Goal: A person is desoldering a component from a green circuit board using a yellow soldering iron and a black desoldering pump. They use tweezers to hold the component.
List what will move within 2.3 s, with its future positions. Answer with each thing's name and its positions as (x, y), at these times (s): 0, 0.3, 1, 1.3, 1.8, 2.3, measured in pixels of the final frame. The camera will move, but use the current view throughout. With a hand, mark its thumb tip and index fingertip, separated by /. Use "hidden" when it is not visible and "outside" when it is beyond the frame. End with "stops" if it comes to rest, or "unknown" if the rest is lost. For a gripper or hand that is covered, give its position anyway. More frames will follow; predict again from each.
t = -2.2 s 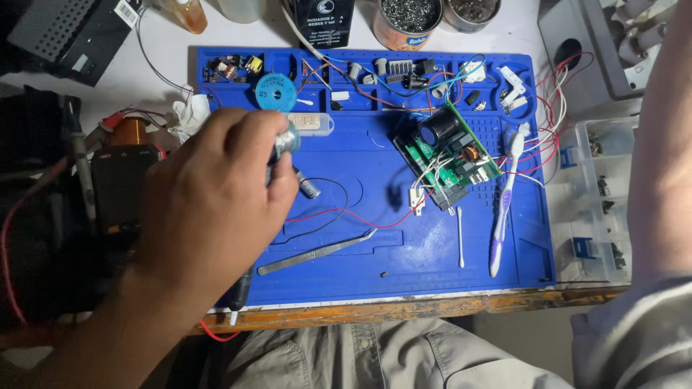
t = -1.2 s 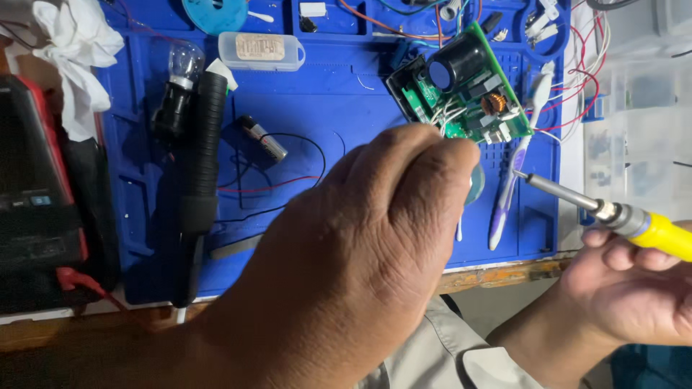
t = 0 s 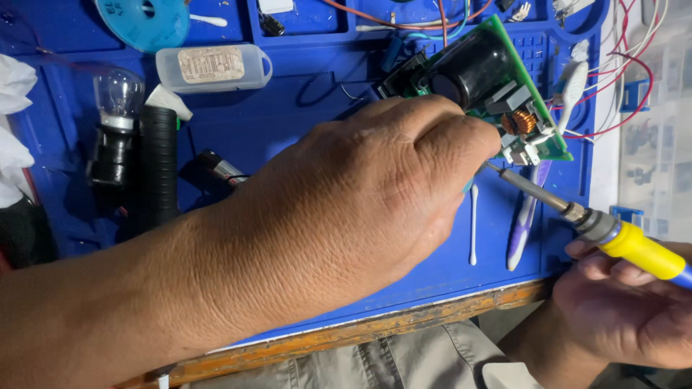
yellow and blue soldering iron: (611, 233) (603, 233) (595, 233) stops
left hand: (436, 190)/(469, 170) (428, 173)/(445, 174) (439, 169)/(457, 163) (452, 180)/(483, 147) (452, 176)/(476, 156) (455, 183)/(478, 152)
right hand: (691, 307)/(634, 271) (687, 300)/(618, 274) (680, 301)/(611, 270) (679, 312)/(612, 277) (679, 315)/(608, 274) (680, 315)/(606, 274)

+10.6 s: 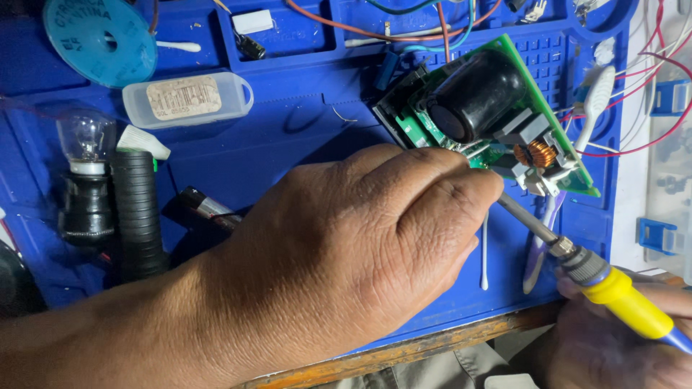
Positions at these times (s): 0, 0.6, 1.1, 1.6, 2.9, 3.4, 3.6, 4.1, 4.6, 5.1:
yellow and blue soldering iron: hidden hidden (607, 267) (601, 203) hidden hidden hidden (630, 265) (654, 294) (637, 290)
curved metal tweezers: hidden hidden hidden (269, 330) (330, 388) (328, 386) (329, 380) outside (443, 248) (444, 223)
tiny black electronic component: hidden hidden (373, 327) (373, 327) (373, 327) (373, 327) (374, 323) (416, 319) (492, 188) (484, 180)
left hand: (453, 205)/(485, 185) (469, 220)/(503, 178) (428, 220)/(454, 210) (255, 165)/(275, 185) outside outside outside outside (401, 289)/(414, 266) (398, 261)/(412, 235)

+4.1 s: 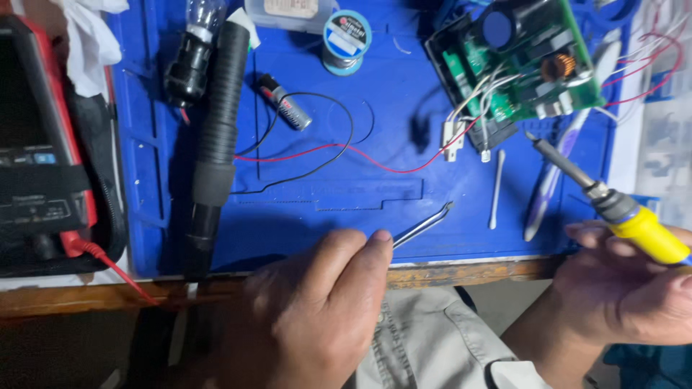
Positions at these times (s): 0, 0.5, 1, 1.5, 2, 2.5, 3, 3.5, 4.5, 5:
yellow and blue soldering iron: (626, 216) (647, 217) (633, 214) (618, 208) (619, 207) (612, 205) (610, 199) (608, 196) (606, 201) (610, 203)
curved metal tweezers: (408, 233) (485, 129) (484, 122) (479, 128) (482, 124) (480, 126) (481, 126) (481, 126) (483, 122) (484, 121)
tiny black electronic component: (449, 204) (524, 105) (515, 109) (511, 113) (514, 110) (512, 112) hidden hidden hidden hidden
left hand: (378, 246)/(389, 234) (447, 157)/(462, 136) (443, 148)/(458, 124) (440, 158)/(458, 126) (438, 149)/(461, 123) (438, 151)/(459, 126) (436, 151)/(460, 125) (436, 151)/(459, 123) (437, 145)/(462, 118) (440, 141)/(463, 119)
right hand: (690, 276)/(643, 243) outside outside outside outside outside (689, 255)/outside (688, 251)/outside (689, 265)/(687, 251) (687, 267)/(684, 250)

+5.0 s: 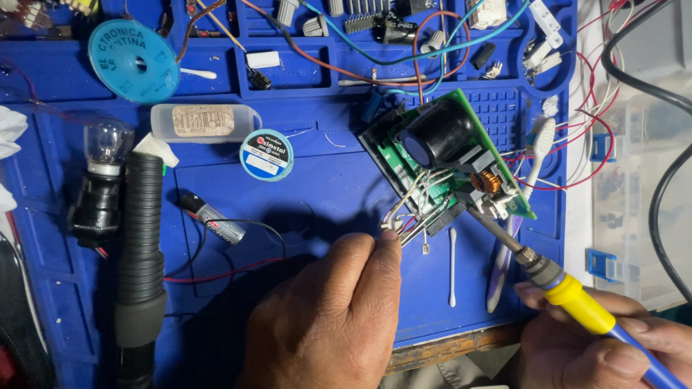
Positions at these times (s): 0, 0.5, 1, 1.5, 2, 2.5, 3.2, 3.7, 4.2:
yellow and blue soldering iron: (556, 282) (556, 282) (560, 285) (550, 287) (550, 286) (552, 286) (547, 283) (565, 303) (557, 314)
left hand: (370, 256)/(391, 232) (372, 260)/(390, 232) (373, 258)/(391, 239) (368, 249)/(386, 236) (370, 253)/(384, 236) (374, 250)/(389, 238) (385, 255)/(394, 237) (385, 254)/(393, 237) (378, 251)/(391, 245)
right hand: (628, 367)/(629, 334) (636, 369)/(634, 334) (628, 369)/(626, 332) (624, 372)/(619, 331) (634, 374)/(632, 330) (644, 375)/(646, 328) (620, 369)/(630, 327) (599, 371)/(606, 332) (600, 385)/(618, 362)

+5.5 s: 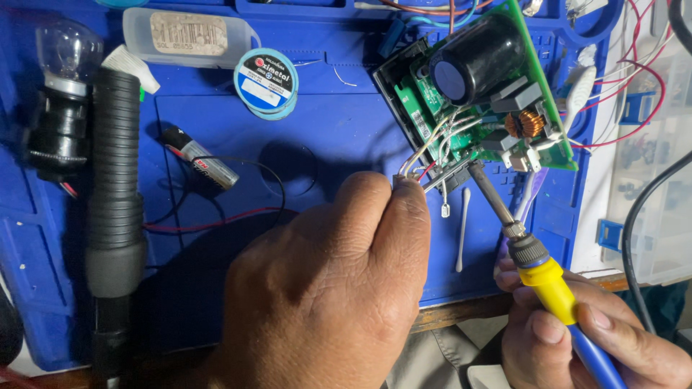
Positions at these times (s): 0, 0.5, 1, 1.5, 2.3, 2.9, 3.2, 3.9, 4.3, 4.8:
yellow and blue soldering iron: (534, 265) (534, 266) (534, 264) (550, 270) (567, 244) (563, 240) (561, 239) (567, 246) (563, 243) (572, 245)
left hand: (388, 205)/(400, 201) (394, 196)/(403, 202) (391, 199)/(403, 203) (397, 193)/(407, 185) (391, 211)/(405, 177) (393, 215)/(403, 178) (391, 209)/(404, 175) (392, 207)/(406, 177) (392, 202)/(406, 175) (390, 208)/(406, 175)
right hand: (555, 317)/(594, 312) (551, 320)/(544, 301) (553, 323)/(582, 307) (584, 331)/(560, 303) (618, 295)/(644, 288) (612, 294)/(632, 283) (610, 293)/(630, 276) (625, 312)/(642, 295) (617, 300)/(635, 283) (630, 306)/(644, 288)

